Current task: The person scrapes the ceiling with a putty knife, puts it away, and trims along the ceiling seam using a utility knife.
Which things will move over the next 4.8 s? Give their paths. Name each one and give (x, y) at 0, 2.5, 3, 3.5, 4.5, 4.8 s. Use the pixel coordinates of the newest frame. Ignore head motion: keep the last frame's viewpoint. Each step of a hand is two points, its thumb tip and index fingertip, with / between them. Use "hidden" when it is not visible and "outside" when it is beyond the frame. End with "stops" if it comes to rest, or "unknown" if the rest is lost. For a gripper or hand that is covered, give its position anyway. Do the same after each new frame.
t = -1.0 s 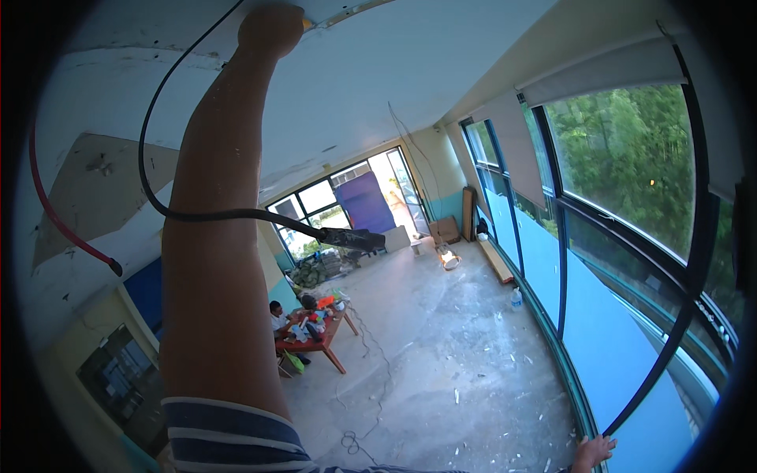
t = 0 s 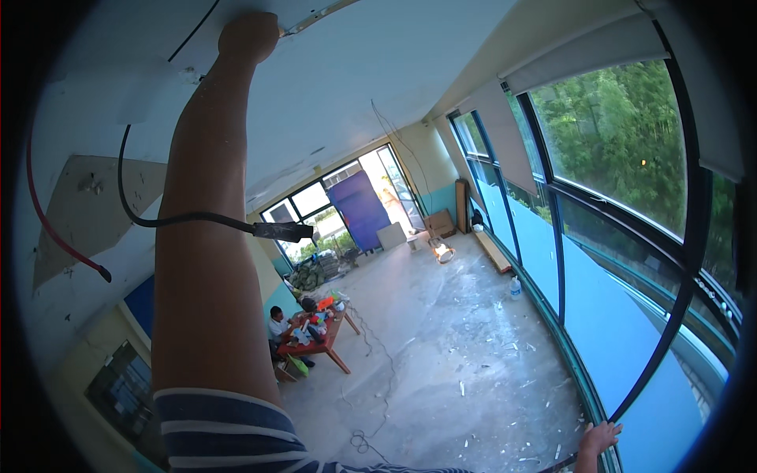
yellow utility knife: (282, 33) hidden hidden hidden (429, 430) (432, 425)
small flat whitish strip: hidden hidden (338, 84) (345, 226) hidden hidden
right hand: (591, 429)/(601, 429) (312, 24)/(317, 21) (344, 76)/(348, 73) (350, 231)/(360, 230) (437, 429)/(439, 436) (435, 424)/(438, 431)

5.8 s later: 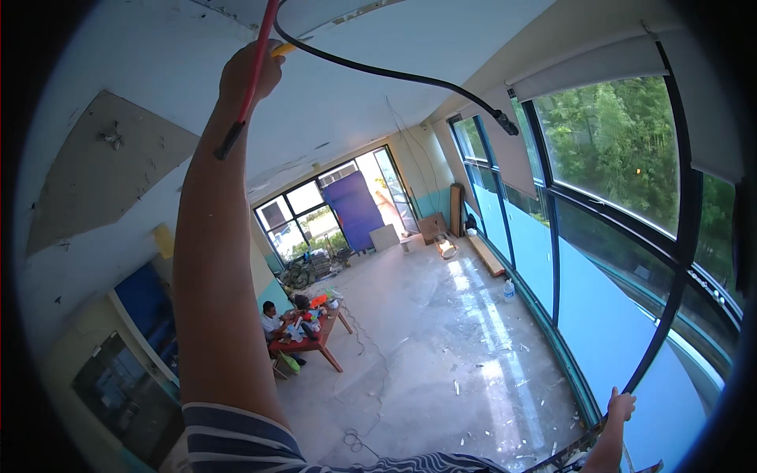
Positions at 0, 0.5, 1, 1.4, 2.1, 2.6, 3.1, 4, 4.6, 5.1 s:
yellow utility knife: (284, 48) (314, 19) (309, 20) (308, 20) (318, 19) (322, 19) (314, 19) (319, 21) (307, 32) (296, 42)
left hand: (279, 57)/(272, 50) (303, 19)/(300, 8) (300, 19)/(295, 11) (299, 21)/(294, 13) (304, 13)/(307, 4) (308, 4)/(309, 1) (298, 15)/(301, 10) (310, 12)/(313, 6) (317, 6)/(316, 4) (291, 57)/(288, 46)

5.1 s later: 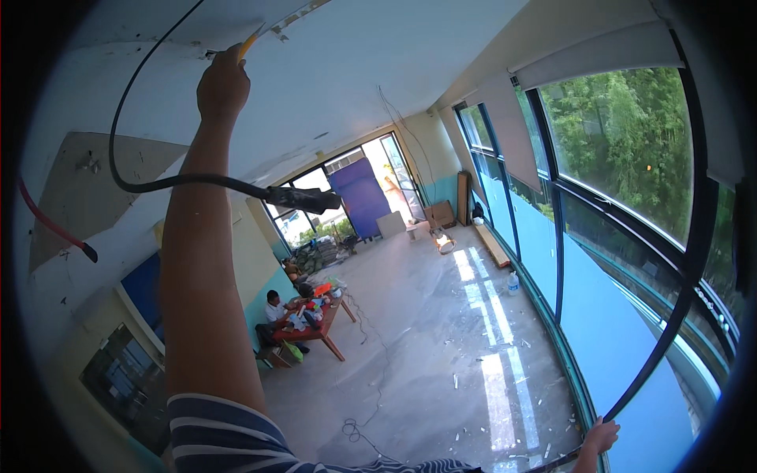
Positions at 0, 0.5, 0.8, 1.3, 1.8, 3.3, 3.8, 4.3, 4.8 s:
yellow utility knife: (246, 46) (369, 406) hidden hidden hidden (236, 36) (246, 27) stops
left hand: (241, 62)/(239, 50) (371, 414)/(366, 410) unknown
right hand: (601, 422)/(607, 429) (555, 315)/(574, 297) (359, 137)/(370, 99) (294, 53)/(305, 18) (316, 195)/(327, 169) (592, 427)/(599, 430) (593, 431)/(598, 432) (586, 430)/(597, 430) (585, 432)/(597, 429)

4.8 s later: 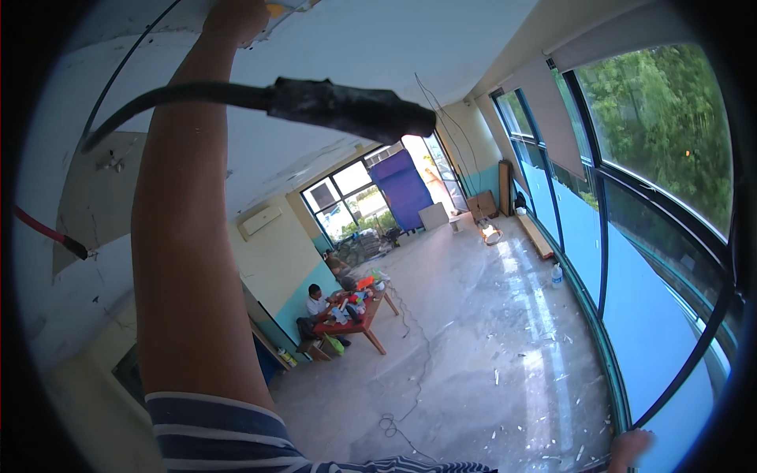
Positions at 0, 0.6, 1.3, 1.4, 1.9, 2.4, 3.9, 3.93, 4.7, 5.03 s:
yellow utility knife: (274, 11) (280, 7) (276, 12) (287, 11) (279, 11) (292, 11) (423, 317) (420, 346) hidden hidden
left hand: (253, 19)/(254, 13) (262, 8)/(262, 5) (259, 9)/outside (268, 6)/outside (262, 6)/outside (276, 9)/(274, 1) (409, 318)/(406, 306) (417, 354)/(414, 343) outside outside
right hand: (623, 438)/(635, 435) (625, 439)/(633, 439) (626, 437)/(632, 438) (626, 439)/(632, 440) (627, 437)/(633, 438) (626, 439)/(632, 439) (627, 432)/(638, 430) (626, 434)/(639, 431) (330, 20)/outside (326, 12)/outside

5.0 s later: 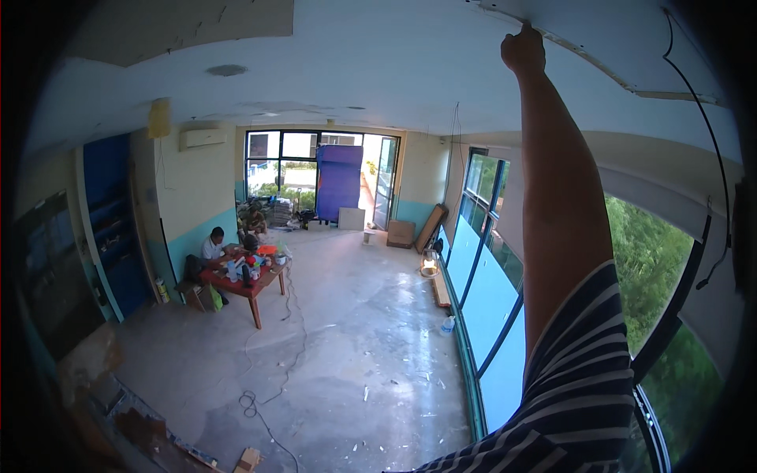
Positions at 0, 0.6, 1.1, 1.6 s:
right hand: (513, 33)/(524, 23) (520, 19)/(529, 18) (509, 34)/(513, 31) (472, 139)/(478, 136)

